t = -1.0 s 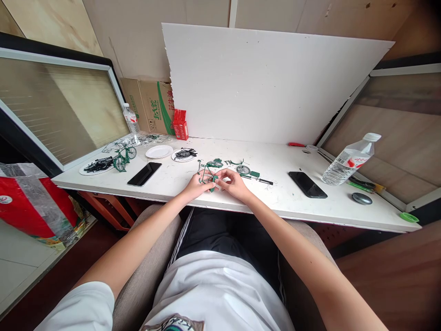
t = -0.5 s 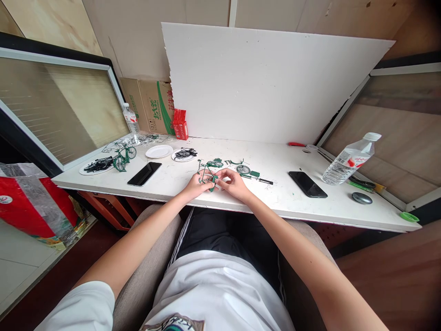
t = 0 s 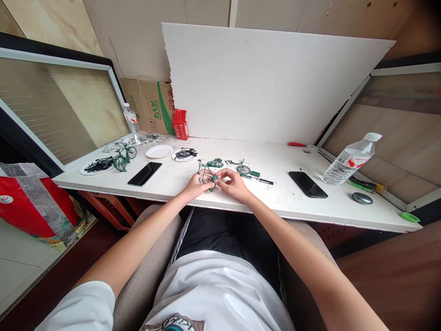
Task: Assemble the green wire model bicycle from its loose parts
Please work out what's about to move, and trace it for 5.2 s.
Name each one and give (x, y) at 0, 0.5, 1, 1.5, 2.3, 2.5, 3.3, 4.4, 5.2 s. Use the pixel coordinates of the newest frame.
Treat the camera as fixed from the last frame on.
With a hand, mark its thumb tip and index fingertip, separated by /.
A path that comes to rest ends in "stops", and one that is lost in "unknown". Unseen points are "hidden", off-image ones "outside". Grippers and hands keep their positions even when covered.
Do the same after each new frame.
small black-handled screwdriver: hidden hidden hidden hidden hidden hidden hidden (231, 182) (226, 174)
right hand: (216, 180)/(216, 176) (216, 180)/(216, 177) (216, 180)/(215, 177) (215, 181)/(215, 177) (216, 180)/(215, 177) (216, 180)/(215, 177) (218, 178)/(216, 177) (234, 180)/(231, 183) (231, 169)/(224, 173)

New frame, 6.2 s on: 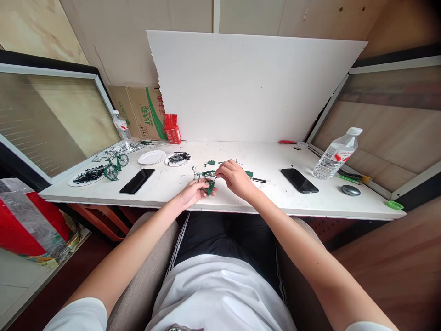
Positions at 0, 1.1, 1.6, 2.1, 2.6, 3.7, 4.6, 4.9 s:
green model bicycle frame with wheel: (207, 178) (207, 178) (207, 178) (208, 180) (207, 180) (207, 180) (198, 174) (198, 174)
left hand: (211, 185)/(211, 183) (210, 186)/(212, 183) (212, 186)/(212, 183) (213, 187)/(211, 184) (213, 187)/(212, 182) (213, 188)/(210, 182) (208, 183)/(204, 175) (208, 184)/(206, 176)
right hand: (222, 172)/(216, 178) (223, 173)/(216, 178) (217, 177)/(219, 181) (213, 181)/(226, 185) (217, 181)/(221, 182) (219, 184)/(224, 186) (214, 184)/(214, 184) (213, 185)/(213, 188)

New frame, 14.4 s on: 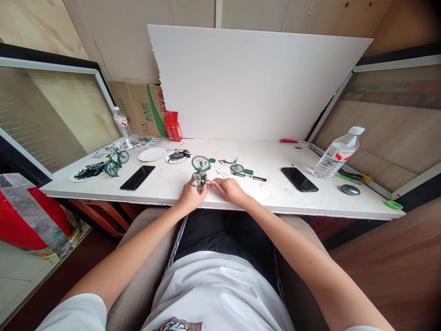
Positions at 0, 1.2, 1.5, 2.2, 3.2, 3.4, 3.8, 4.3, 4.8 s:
left hand: (206, 186)/(206, 175) (206, 186)/(205, 174) (205, 185)/(205, 176) (207, 183)/(206, 174) (208, 178)/(211, 176) (208, 180)/(212, 174) (208, 182)/(213, 175) (208, 177)/(210, 176) (209, 175)/(209, 175)
right hand: (213, 183)/(211, 187) (212, 185)/(212, 185) (210, 185)/(213, 185) (212, 181)/(214, 185) (220, 173)/(220, 176) (217, 174)/(218, 181) (214, 177)/(215, 180) stops

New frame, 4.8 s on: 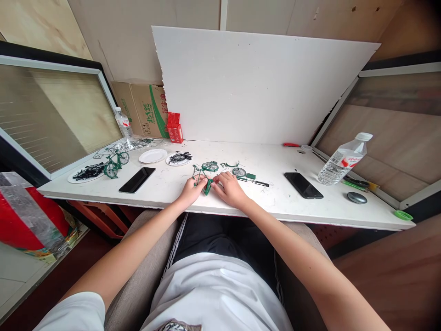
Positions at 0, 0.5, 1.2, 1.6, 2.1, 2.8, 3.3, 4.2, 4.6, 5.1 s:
right hand: (213, 184)/(213, 184) (221, 176)/(211, 171) (206, 174)/(205, 177) (210, 167)/(209, 168) (219, 180)/(218, 179) (216, 186)/(210, 185) (216, 186)/(210, 186) (216, 187)/(211, 184) (230, 177)/(225, 168) (231, 183)/(226, 170)

